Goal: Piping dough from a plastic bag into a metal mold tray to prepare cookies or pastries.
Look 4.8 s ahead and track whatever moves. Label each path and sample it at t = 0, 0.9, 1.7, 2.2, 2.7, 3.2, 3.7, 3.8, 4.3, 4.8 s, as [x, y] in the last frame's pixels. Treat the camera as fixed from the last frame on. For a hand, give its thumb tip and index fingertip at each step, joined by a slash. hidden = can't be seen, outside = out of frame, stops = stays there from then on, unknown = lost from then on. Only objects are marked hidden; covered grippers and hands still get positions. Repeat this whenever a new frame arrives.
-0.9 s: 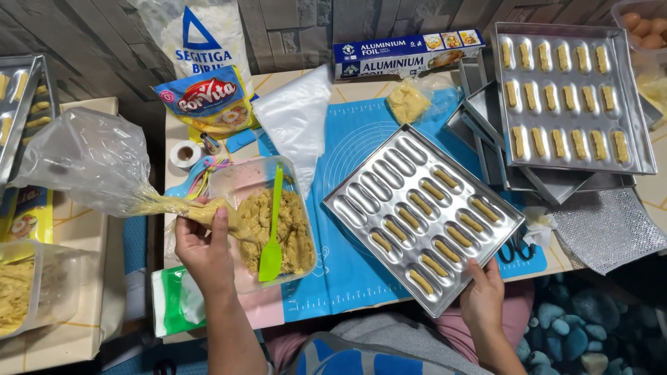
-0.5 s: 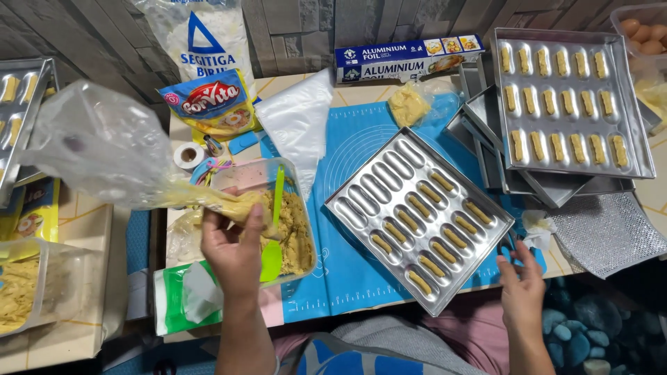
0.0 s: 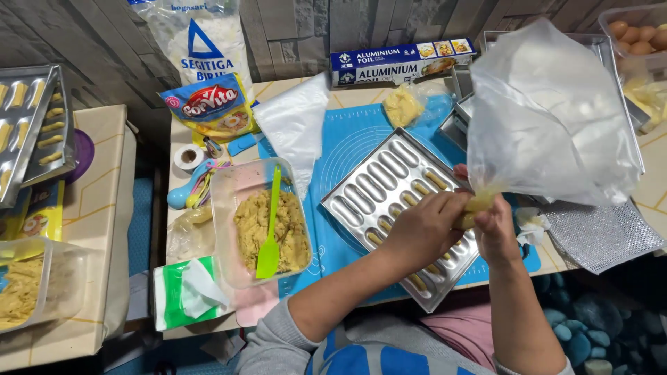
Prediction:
clear piping bag with dough: [511, 161] [528, 178] [529, 186] [511, 199] [457, 230] [444, 227] [471, 232] [457, 224] [436, 211] [432, 210]
green silicone spatula: [272, 227] [273, 250] [225, 185] stops
left hand: [460, 229]/[465, 198] [275, 178]/[267, 160] [197, 155]/[182, 153] [417, 236]/[417, 223] [389, 177]/[385, 185] [385, 185]/[379, 192] [397, 193]/[406, 203] [390, 192]/[402, 203] [374, 191]/[388, 202] [379, 193]/[383, 207]
right hand: [479, 219]/[465, 173] [515, 179]/[489, 186] [522, 183]/[499, 196] [511, 181]/[481, 215] [414, 215]/[422, 214] [401, 211]/[414, 217] [453, 211]/[414, 236] [451, 206]/[414, 240] [423, 192]/[399, 235] [418, 188]/[396, 232]

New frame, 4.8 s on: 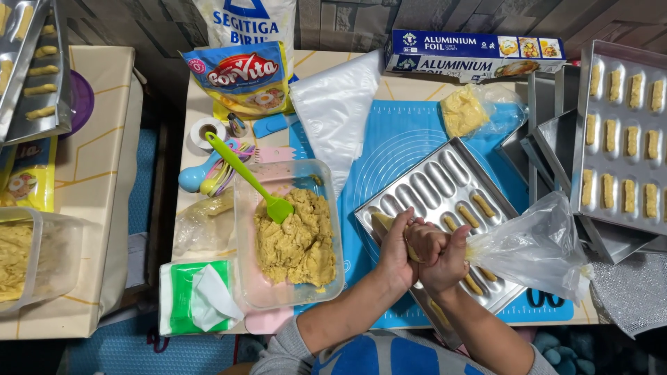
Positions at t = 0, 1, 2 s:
clear piping bag with dough: [479, 248] [481, 253] [492, 272]
left hand: [416, 209]/[417, 225] [410, 217]/[411, 234] [418, 228]/[419, 245]
right hand: [474, 227]/[434, 267] [474, 231]/[434, 270] [483, 252]/[448, 287]

